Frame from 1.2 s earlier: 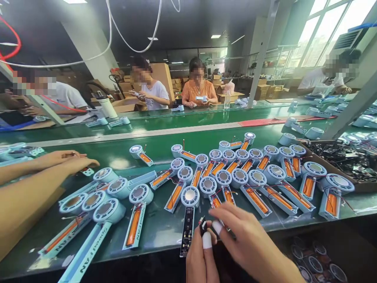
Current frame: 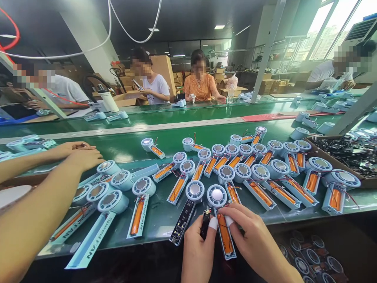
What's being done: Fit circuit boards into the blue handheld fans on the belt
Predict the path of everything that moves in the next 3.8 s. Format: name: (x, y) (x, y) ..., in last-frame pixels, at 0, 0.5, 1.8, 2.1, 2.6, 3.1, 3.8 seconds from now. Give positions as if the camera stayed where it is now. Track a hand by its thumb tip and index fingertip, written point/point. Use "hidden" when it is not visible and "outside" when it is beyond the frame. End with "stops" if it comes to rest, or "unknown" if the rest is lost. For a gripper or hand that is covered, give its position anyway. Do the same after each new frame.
small black circuit board: (206, 222) (198, 223) (211, 220) (210, 221) (211, 224) (206, 223) (205, 224)
blue handheld fan with orange battery: (222, 221) (221, 217) (219, 213) (220, 215) (220, 219) stops
left hand: (217, 216)/(219, 220) (210, 216)/(207, 215) (206, 232)/(212, 220) (201, 231)/(211, 221) (202, 232)/(215, 234) (200, 231)/(205, 217) (201, 228)/(206, 221)
right hand: (230, 220)/(214, 215) (226, 219)/(213, 210) (222, 220)/(218, 227) (220, 216)/(213, 221) (215, 222)/(212, 224) (229, 214)/(227, 194) (215, 224)/(207, 223)

